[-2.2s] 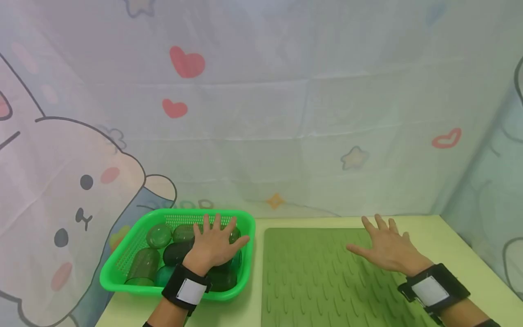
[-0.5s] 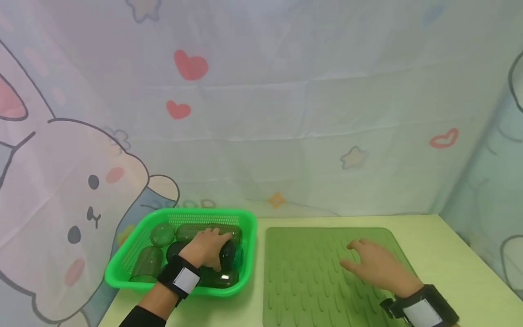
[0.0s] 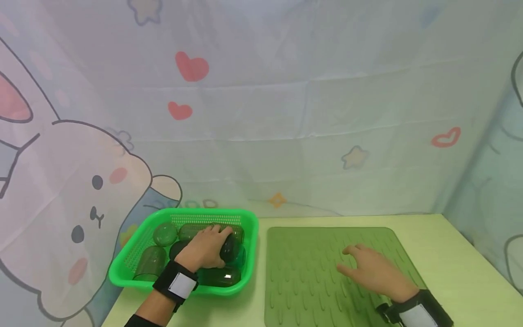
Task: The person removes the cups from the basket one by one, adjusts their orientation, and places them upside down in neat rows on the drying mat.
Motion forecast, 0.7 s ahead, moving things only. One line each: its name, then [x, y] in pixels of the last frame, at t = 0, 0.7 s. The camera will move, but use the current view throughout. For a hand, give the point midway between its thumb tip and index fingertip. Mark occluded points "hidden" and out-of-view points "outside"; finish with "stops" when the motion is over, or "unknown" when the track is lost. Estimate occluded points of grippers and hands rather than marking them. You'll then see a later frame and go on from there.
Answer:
dark smoky plastic cup: [228, 246] [234, 230]
left hand: [240, 241] [248, 224]

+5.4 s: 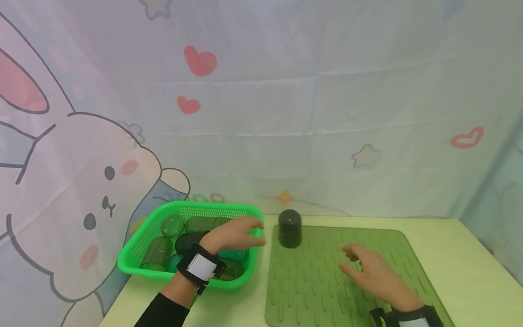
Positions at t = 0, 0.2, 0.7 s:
left hand: [273, 229] [259, 228] [246, 220]

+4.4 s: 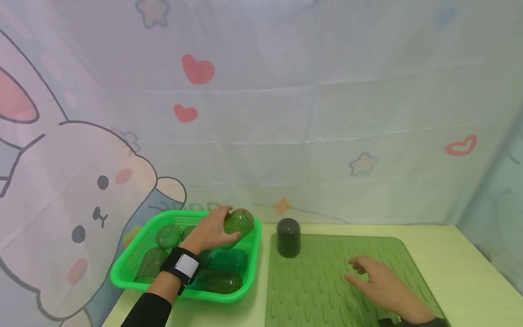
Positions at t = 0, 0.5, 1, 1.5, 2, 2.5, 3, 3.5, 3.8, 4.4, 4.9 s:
amber plastic cup: [238, 223] [247, 223] [271, 225] [302, 248] [322, 262] [325, 264] [321, 259] [330, 246] [331, 240] [330, 239] [332, 244]
left hand: [247, 218] [254, 217] [274, 215] [302, 235] [319, 248] [321, 251] [298, 241] [271, 251] [266, 247] [255, 240] [237, 237]
right hand: [344, 262] [343, 262] [342, 257] [335, 254] [327, 255] [328, 256] [325, 252] [334, 238] [335, 234] [333, 233] [339, 239]

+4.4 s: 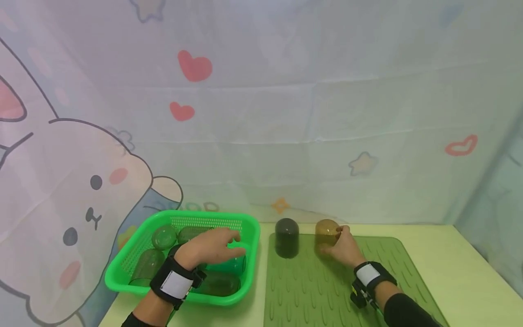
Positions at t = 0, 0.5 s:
left hand: [252, 241] [234, 238]

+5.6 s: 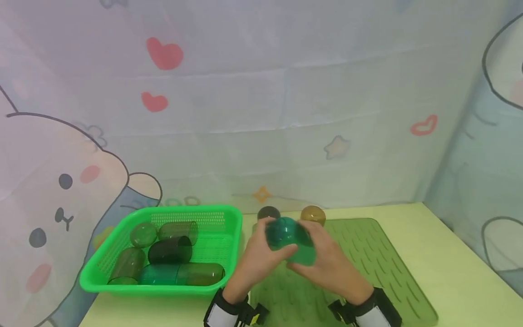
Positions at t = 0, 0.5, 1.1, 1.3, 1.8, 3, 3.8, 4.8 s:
teal plastic cup: [291, 241] [293, 239] [342, 220] [350, 220] stops
left hand: [291, 225] [292, 224] [290, 249] [288, 248] [290, 250] [291, 252] [278, 251] [193, 234]
right hand: [297, 236] [298, 233] [343, 212] [351, 210] [358, 206] [356, 207] [318, 233] [322, 226]

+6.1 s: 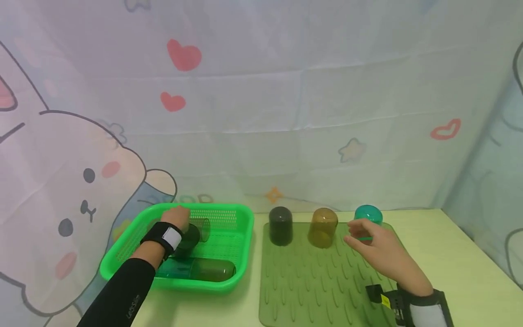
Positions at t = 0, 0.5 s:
dark smoky plastic cup: [186, 239] [192, 224]
left hand: [197, 220] [203, 209]

